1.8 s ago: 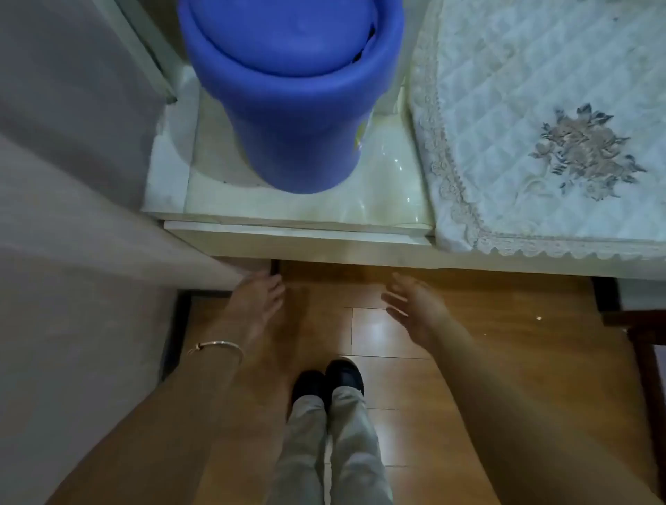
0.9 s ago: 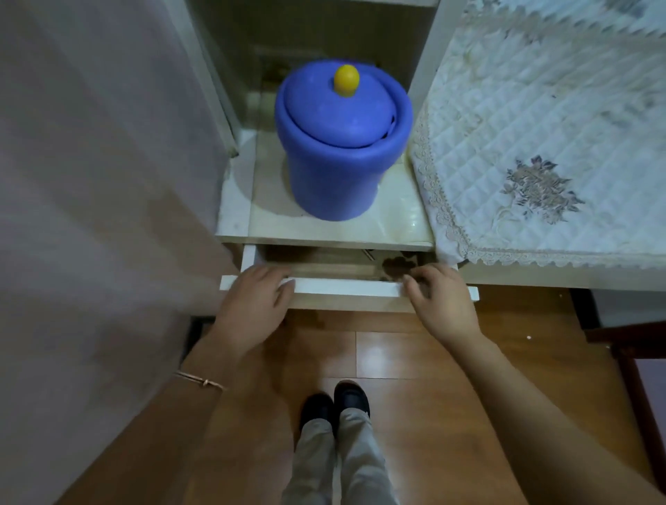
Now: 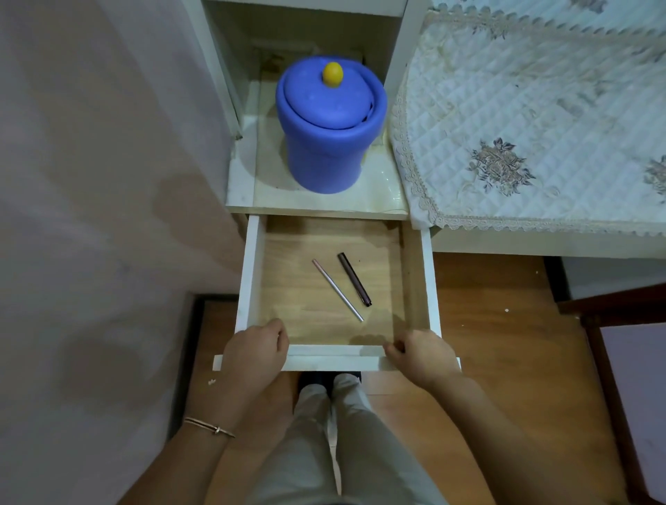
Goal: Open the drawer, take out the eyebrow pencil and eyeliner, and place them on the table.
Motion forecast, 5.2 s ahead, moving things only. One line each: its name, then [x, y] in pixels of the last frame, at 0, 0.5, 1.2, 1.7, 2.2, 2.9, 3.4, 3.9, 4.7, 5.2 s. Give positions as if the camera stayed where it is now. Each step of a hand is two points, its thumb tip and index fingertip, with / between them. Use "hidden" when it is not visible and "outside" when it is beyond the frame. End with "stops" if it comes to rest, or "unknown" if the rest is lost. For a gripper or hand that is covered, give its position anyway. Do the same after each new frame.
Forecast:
small white drawer with wooden bottom: [336, 297] [335, 296] [335, 296] [335, 296] [335, 296] [335, 295] [337, 295] [340, 255] [333, 237] [340, 238]
silver eyebrow pencil: [338, 291] [332, 292] [407, 213] [503, 141] stops
black eyeliner pen: [355, 279] [354, 264] [446, 198] [539, 132] [539, 136] [535, 140] stops
left hand: [281, 325]/[280, 329] [333, 279]/[318, 282] [405, 209]/[407, 205] [506, 131]/[498, 131] [493, 129]/[488, 132] [282, 330]/[285, 332] [270, 369]/[271, 358] [274, 281]/[275, 268] [270, 230]/[271, 206] [279, 407]/[283, 405]
right hand: [389, 339]/[405, 360] [352, 278]/[360, 270] [435, 216]/[440, 210] [537, 142]/[535, 139] [544, 147]/[543, 142] [403, 335]/[400, 332] [389, 365]/[398, 359] [382, 273]/[400, 269] [385, 232]/[398, 202] [427, 488]/[437, 476]

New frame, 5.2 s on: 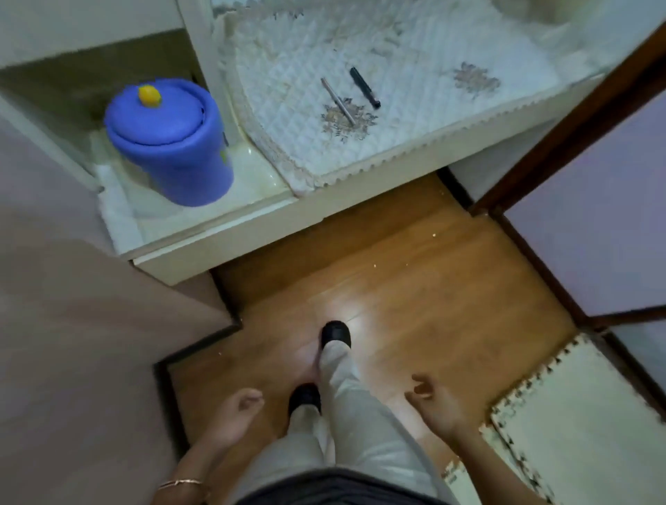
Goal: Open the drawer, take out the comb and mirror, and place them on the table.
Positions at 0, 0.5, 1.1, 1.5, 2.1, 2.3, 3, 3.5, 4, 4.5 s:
wide white drawer: [416, 167] [416, 167] [416, 167] [416, 167] [416, 167] [416, 167] [416, 178] [444, 155] [456, 168] [465, 202]
left hand: [260, 403]/[264, 400] [362, 395]/[366, 400] [434, 334]/[438, 338] [464, 240]/[464, 245] [469, 233]/[475, 231] [447, 219]/[443, 222] [408, 194]/[410, 187] [423, 160]/[403, 168] [430, 190]/[430, 203] [444, 238]/[450, 247]
right hand: [406, 393]/[412, 381] [519, 451]/[514, 444] [589, 338]/[585, 339] [596, 258]/[595, 261] [545, 170]/[553, 171] [507, 166]/[501, 173] [466, 171]/[460, 170] [491, 138]/[482, 134] [502, 158]/[525, 160] [526, 198]/[556, 201]

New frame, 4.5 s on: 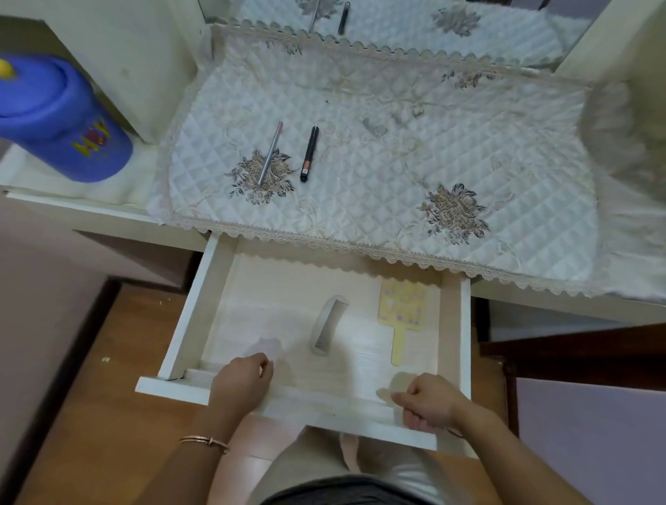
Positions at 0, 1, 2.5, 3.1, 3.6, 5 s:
wide white drawer: [323, 338] [322, 345] [322, 345] [322, 335] [327, 313] [365, 270]
pale grey comb: [328, 325] [330, 322] [345, 170] stops
yellow hand mirror: [401, 310] [388, 311] [398, 168] stops
left hand: [269, 358]/[262, 373] [326, 330]/[324, 327] [297, 320]/[303, 314] [273, 434]/[270, 411] [278, 377]/[278, 361] [298, 278]/[301, 256]
right hand: [390, 390]/[408, 424] [379, 346]/[382, 345] [406, 304]/[403, 297] [416, 464]/[418, 441] [413, 410]/[418, 401] [439, 316]/[448, 283]

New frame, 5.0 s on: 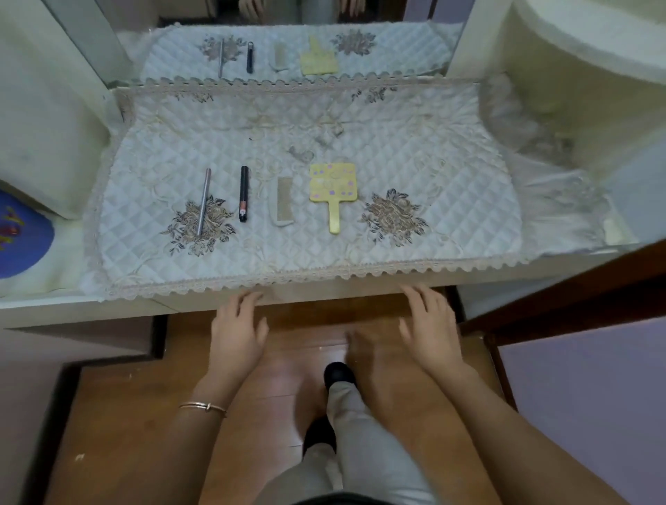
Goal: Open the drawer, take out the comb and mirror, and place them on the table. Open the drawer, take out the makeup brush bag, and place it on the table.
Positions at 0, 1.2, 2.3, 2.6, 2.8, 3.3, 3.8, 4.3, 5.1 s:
wide white drawer: [328, 291] [311, 292] stops
small white drawer with wooden bottom: [541, 268] [541, 268] [541, 268] [541, 268] [526, 274] [595, 287] [597, 315] [625, 350] [605, 329]
cream makeup brush bag: hidden hidden hidden hidden hidden hidden outside outside [558, 301]
left hand: [260, 320]/[259, 296] [465, 454]/[464, 458] [478, 336]/[483, 336] [454, 294]/[458, 288] [443, 296]/[451, 289] [514, 318]/[511, 308] [516, 325]/[509, 332] [532, 379]/[524, 381] [480, 348]/[459, 320]
right hand: [404, 319]/[404, 286] [661, 473]/[646, 462] [559, 309]/[553, 312] [531, 283]/[525, 282] [531, 284]/[530, 281] [584, 315]/[578, 312] [593, 325]/[584, 326] [614, 382]/[653, 399] [520, 318]/[531, 314]

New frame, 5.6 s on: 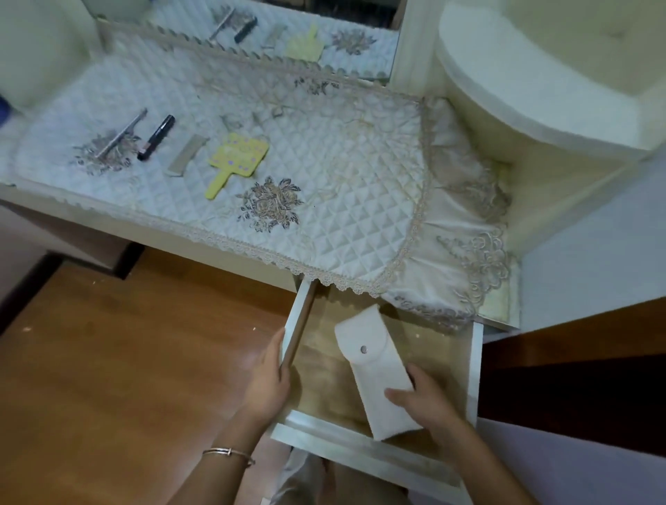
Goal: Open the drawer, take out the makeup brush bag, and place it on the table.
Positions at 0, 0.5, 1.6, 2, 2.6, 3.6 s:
small white drawer with wooden bottom: [380, 385] [374, 369] [374, 384] [374, 378] [390, 322] [392, 310]
cream makeup brush bag: [378, 373] [345, 204] [322, 189] stops
left hand: [288, 359]/[284, 323] [288, 349]/[288, 324] [297, 426]/[285, 392] [302, 438]/[288, 409] [339, 296]/[323, 270] [274, 358]/[280, 343]
right hand: [384, 387]/[387, 370] [347, 221]/[353, 215] [409, 470]/[413, 464] [400, 476]/[410, 467] [418, 350]/[447, 307] [411, 380]/[417, 349]

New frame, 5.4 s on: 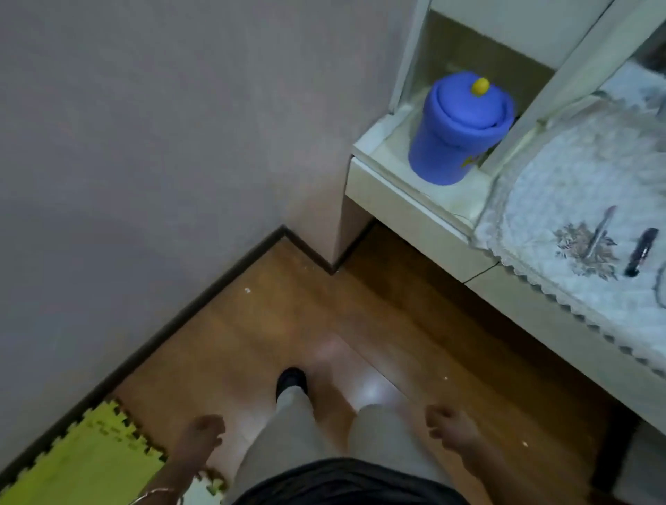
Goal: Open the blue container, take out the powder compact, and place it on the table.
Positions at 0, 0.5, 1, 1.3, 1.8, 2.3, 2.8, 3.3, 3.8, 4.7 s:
blue lid with yellow knob: [472, 100] [472, 100] [472, 100] [472, 100] [470, 92] [534, 88] [556, 108] [529, 56] [478, 64] [508, 55]
round white powder compact: hidden hidden hidden hidden hidden [477, 95] [475, 126] [457, 71] [420, 69] [573, 117]

